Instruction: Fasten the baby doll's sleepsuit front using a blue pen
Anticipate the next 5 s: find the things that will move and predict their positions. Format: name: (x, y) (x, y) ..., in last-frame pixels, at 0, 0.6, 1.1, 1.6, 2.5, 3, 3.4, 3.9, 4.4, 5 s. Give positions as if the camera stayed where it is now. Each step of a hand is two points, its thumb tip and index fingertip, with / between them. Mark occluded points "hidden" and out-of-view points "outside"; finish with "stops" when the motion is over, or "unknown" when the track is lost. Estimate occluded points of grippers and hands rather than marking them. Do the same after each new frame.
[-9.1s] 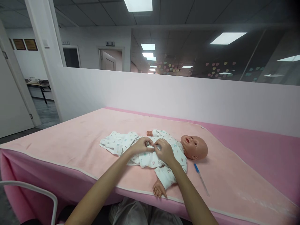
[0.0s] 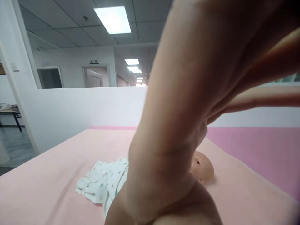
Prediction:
clear pen with blue cap: hidden (215, 210) (215, 210) (215, 210) (215, 210) (215, 210) (215, 210) (215, 210) (215, 212) (229, 224)

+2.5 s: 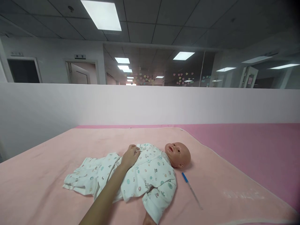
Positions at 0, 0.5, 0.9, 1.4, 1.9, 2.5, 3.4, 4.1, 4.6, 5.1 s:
clear pen with blue cap: (191, 189) (191, 189) (191, 189) (191, 189) (191, 190) (199, 194) outside (152, 175) (232, 163) (170, 155)
right hand: (169, 141)/(167, 149) (175, 142)/(168, 150) (164, 144)/(166, 149) (171, 143)/(167, 149) (199, 206)/(201, 206) (207, 194)/(208, 194) (235, 122)/(276, 148) (152, 160)/(156, 178) (184, 149)/(175, 173) (151, 151)/(147, 160)

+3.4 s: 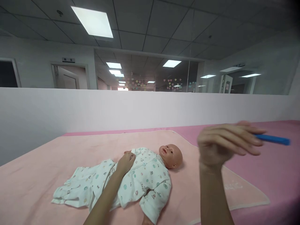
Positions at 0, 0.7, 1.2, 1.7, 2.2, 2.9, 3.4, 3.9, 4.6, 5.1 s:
clear pen with blue cap: (260, 137) (149, 175) (213, 156) (165, 155) (142, 155) (143, 156) (188, 180) (181, 181) stops
left hand: (134, 155)/(135, 159) (134, 155)/(136, 158) (134, 155)/(135, 158) (134, 156)/(135, 158) (130, 148)/(134, 150) (133, 157)/(133, 152) (132, 153)/(137, 147) (132, 151)/(132, 146) (131, 153)/(124, 156) (126, 147)/(120, 157)
right hand: (212, 123)/(238, 141) (149, 161)/(152, 177) (175, 148)/(169, 170) (147, 153)/(143, 162) (144, 149)/(141, 152) (152, 147)/(147, 153) (194, 176)/(191, 179) (183, 183)/(184, 186) stops

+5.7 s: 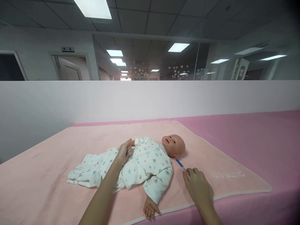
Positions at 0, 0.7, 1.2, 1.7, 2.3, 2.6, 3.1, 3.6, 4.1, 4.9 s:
left hand: (132, 139)/(125, 147) (141, 148)/(134, 150) (152, 146)/(153, 147) (157, 151)/(156, 152) (158, 153)/(156, 153) (158, 149)/(158, 150) (158, 150)/(160, 148) stops
right hand: (186, 171)/(187, 174) (190, 168)/(189, 166) (158, 148)/(154, 148) (162, 149)/(156, 146) (162, 150)/(156, 149) (161, 149)/(156, 147) (162, 148)/(158, 147) (162, 149)/(158, 147) (160, 149)/(157, 148) (160, 149)/(157, 144)

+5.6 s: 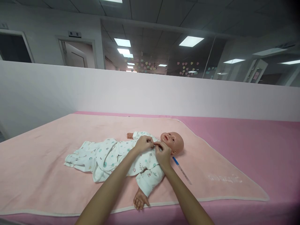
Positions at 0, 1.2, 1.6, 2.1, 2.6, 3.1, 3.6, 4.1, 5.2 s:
left hand: (152, 145)/(153, 147) (150, 142)/(152, 144) (145, 143)/(144, 147) (145, 146)/(145, 147) (145, 150)/(145, 148) (144, 147)/(145, 147) (133, 154)/(133, 152) (136, 150)/(135, 150) (146, 140)/(147, 140)

